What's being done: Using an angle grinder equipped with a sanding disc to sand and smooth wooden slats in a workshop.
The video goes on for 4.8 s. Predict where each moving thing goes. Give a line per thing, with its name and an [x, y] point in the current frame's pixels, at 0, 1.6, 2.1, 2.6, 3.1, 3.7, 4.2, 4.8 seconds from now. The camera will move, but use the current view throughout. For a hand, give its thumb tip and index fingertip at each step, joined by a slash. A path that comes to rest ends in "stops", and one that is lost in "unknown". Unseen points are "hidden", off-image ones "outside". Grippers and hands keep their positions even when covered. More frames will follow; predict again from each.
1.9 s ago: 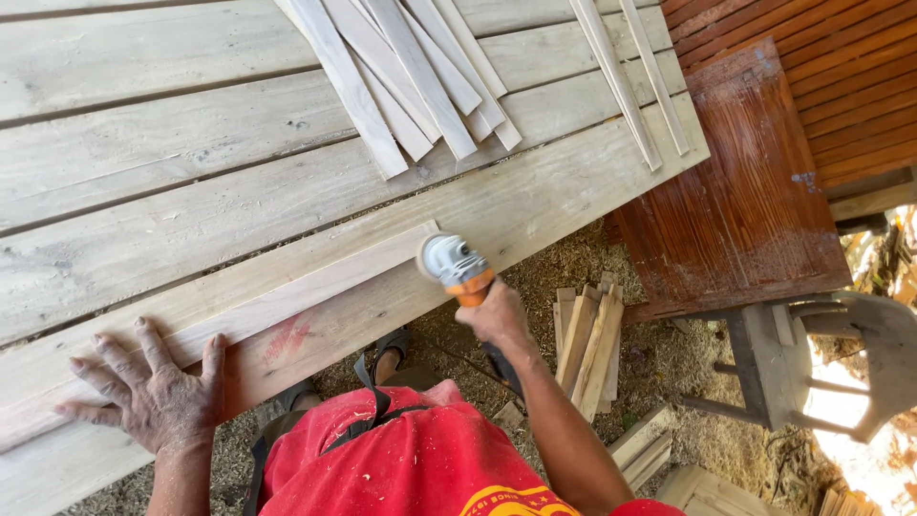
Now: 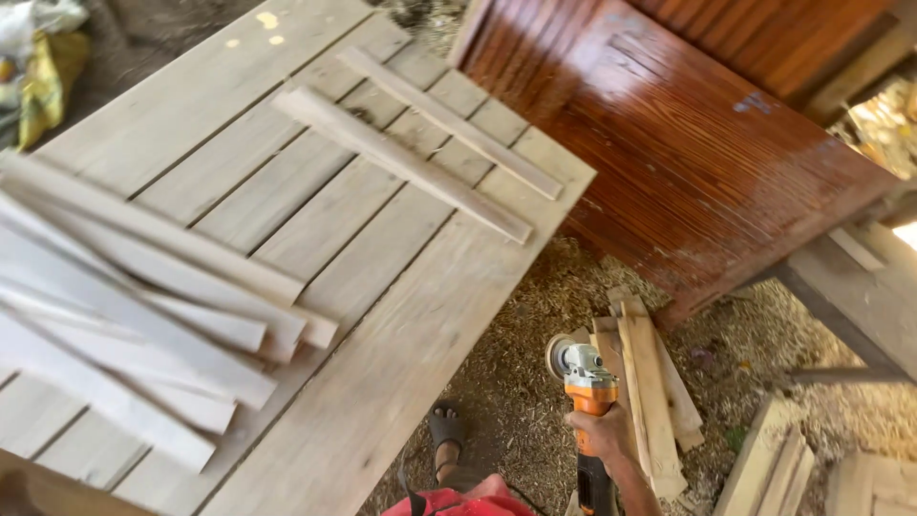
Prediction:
orange angle grinder: [589, 390] [534, 406] [466, 443] [462, 419] outside [413, 464] [451, 425] [423, 484]
pale wooden slat with dark grain streak: [404, 162] [335, 355] outside outside outside outside outside outside
right hand: [571, 417]/[580, 407] [515, 442]/[528, 416] [459, 494]/[469, 470] [460, 463]/[477, 435] outside outside/[439, 468] [460, 477]/[472, 446] outside/[452, 480]

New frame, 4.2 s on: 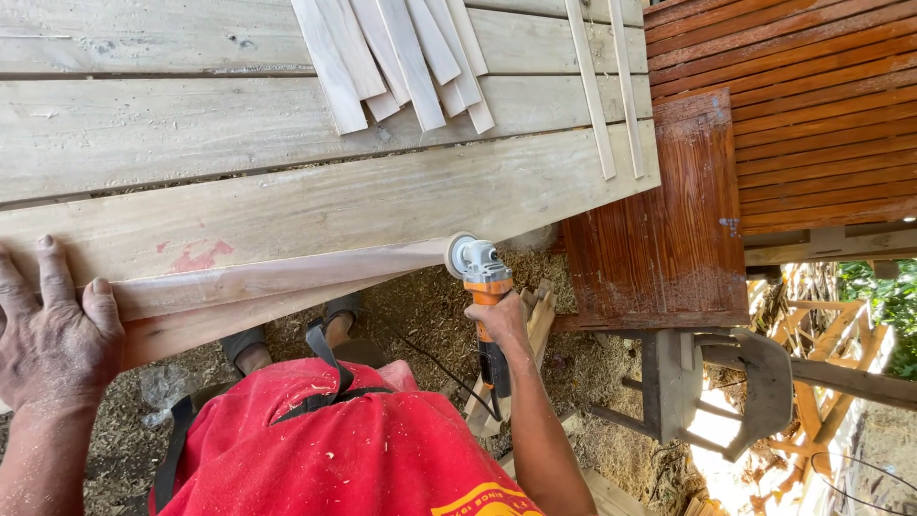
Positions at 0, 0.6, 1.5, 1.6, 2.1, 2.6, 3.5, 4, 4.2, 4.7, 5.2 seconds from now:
orange angle grinder: [486, 278] [441, 301] [362, 310] [397, 301] [498, 278] [536, 311] [345, 277] [417, 248] [441, 235] [479, 224] [513, 230]
pale wooden slat with dark grain streak: [244, 281] [228, 291] [229, 292] [233, 287] [260, 277] [284, 239] [299, 246] [276, 255] stops
left hand: [100, 282]/[40, 242] [96, 286]/[53, 245] [116, 287]/[59, 249] [116, 286]/[60, 250] [102, 273]/[37, 237] [328, 215]/[307, 229] [158, 272]/[116, 251] [196, 272]/[95, 245] [199, 275]/[85, 245] [197, 274]/[82, 245] [191, 270]/[86, 245]
right hand: [471, 315]/[482, 303] [435, 339]/[462, 314] [368, 359]/[384, 313] [401, 347]/[418, 304] [482, 315]/[501, 299] [511, 330]/[514, 323] [352, 326]/[370, 270] [420, 288]/[436, 252] [441, 275]/[456, 243] [475, 264]/[491, 243] [499, 261]/[514, 254]

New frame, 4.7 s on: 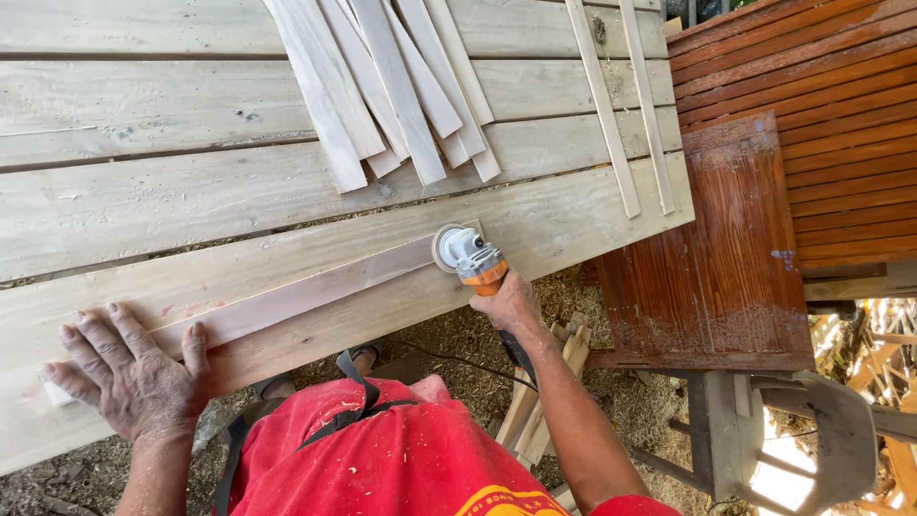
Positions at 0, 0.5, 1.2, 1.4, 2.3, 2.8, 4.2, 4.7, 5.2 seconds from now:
orange angle grinder: [479, 262] [515, 265] [327, 324] [382, 303] [497, 268] [393, 303] [350, 320] [461, 287] [493, 279]
left hand: [203, 327]/[102, 307] [195, 326]/[105, 307] [190, 326]/[104, 306] [192, 324]/[104, 305] [209, 322]/[114, 302] [197, 325]/[112, 301] [189, 327]/[119, 300] [191, 325]/[115, 301] [190, 327]/[112, 306]
right hand: [475, 302]/[493, 280] [502, 297]/[518, 289] [335, 354]/[359, 319] [395, 343]/[409, 305] [493, 306]/[506, 292] [402, 340]/[417, 305] [368, 364]/[383, 323] [461, 325]/[479, 300] [491, 317]/[506, 296]

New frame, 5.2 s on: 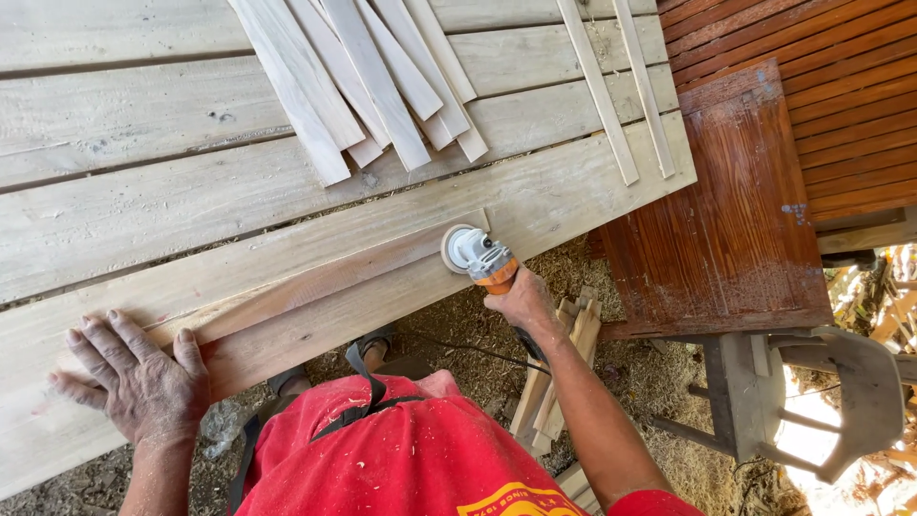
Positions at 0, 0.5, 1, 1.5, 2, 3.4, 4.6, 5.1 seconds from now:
orange angle grinder: [489, 262] [517, 237] [358, 279] [351, 295] [458, 261] [578, 317] [224, 333] [298, 318]
pale wooden slat with dark grain streak: [279, 297] [286, 294] [276, 295] [274, 301] [287, 295] [267, 240] [234, 305] [224, 314]
left hand: [181, 332]/[102, 316] [191, 334]/[116, 310] [166, 346]/[139, 321] [148, 347]/[119, 326] [144, 347]/[115, 332] [343, 279]/[344, 283] [106, 347]/[80, 321] [106, 356]/[83, 328]
right hand: [489, 302]/[503, 279] [506, 271]/[525, 259] [372, 318]/[385, 279] [369, 338]/[376, 295] [468, 298]/[479, 266] [560, 349]/[553, 342] [243, 394]/[259, 331] [303, 375]/[322, 327]

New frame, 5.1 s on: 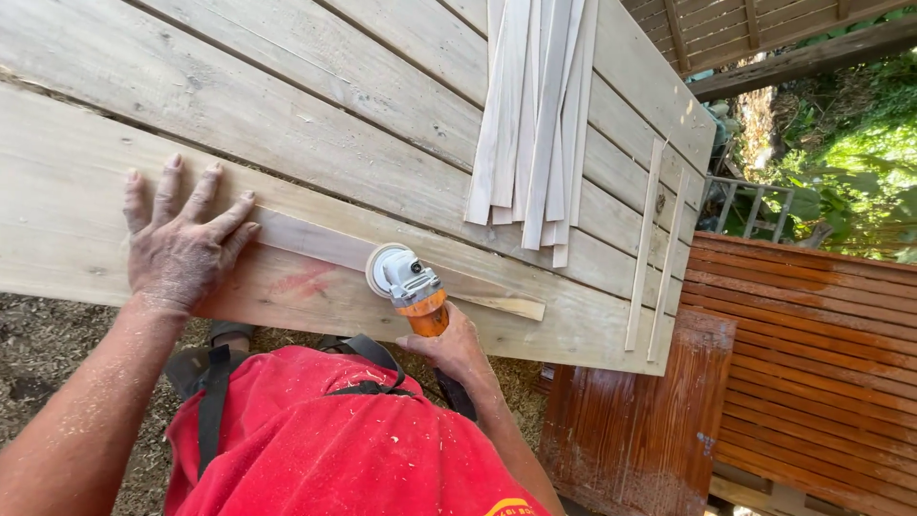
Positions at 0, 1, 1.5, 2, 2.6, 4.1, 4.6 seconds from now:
orange angle grinder: [415, 294] [502, 317] [552, 336] [561, 335] [478, 294] [499, 304] [537, 321]
pale wooden slat with dark grain streak: [358, 255] [341, 246] [312, 243] [358, 250] [380, 257] [375, 250] [374, 251]
left hand: [256, 231]/[252, 198] [218, 210]/[207, 181] [166, 199]/[161, 175] [267, 210]/[252, 183] [296, 221]/[288, 224] [281, 217]/[275, 221] [279, 217]/[272, 220]
right hand: [400, 340]/[420, 311] [485, 355]/[504, 336] [531, 364]/[544, 358] [537, 357]/[548, 353] [461, 332]/[485, 310] [491, 343]/[507, 316] [525, 353]/[540, 335]

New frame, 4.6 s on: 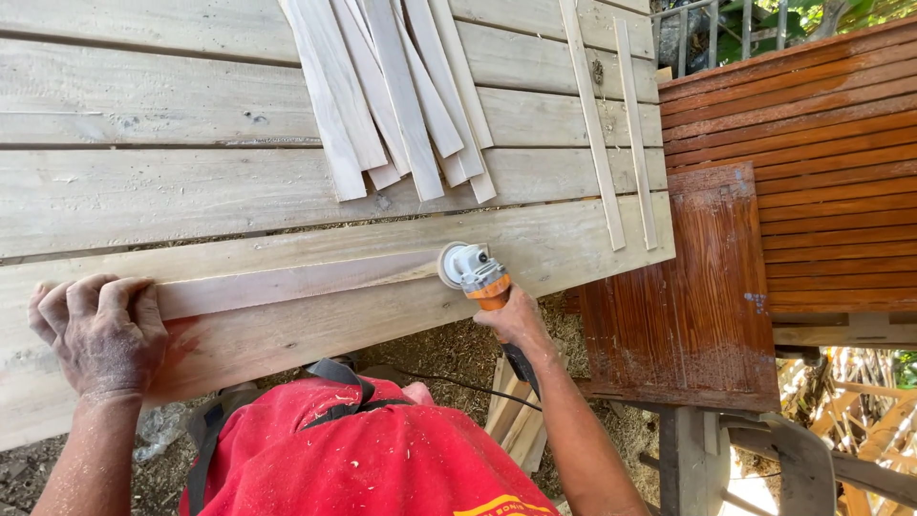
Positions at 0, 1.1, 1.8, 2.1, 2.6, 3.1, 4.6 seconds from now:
orange angle grinder: [483, 280] [358, 303] [379, 305] [407, 303] [458, 291] [501, 285] [529, 275]
pale wooden slat with dark grain streak: [272, 285] [273, 284] [276, 280] [284, 278] [292, 274] [299, 274] [319, 289]
left hand: [142, 301]/[136, 307] [155, 289]/[147, 298] [150, 287]/[145, 295] [149, 296]/[146, 298] [145, 299]/[145, 304] [143, 305]/[141, 311] [177, 344]/[159, 312]
right hand: [478, 318]/[494, 291] [364, 350]/[383, 304] [381, 351]/[400, 309] [410, 344]/[427, 305] [459, 329]/[475, 298] [496, 321]/[511, 303] [519, 305]/[533, 292]

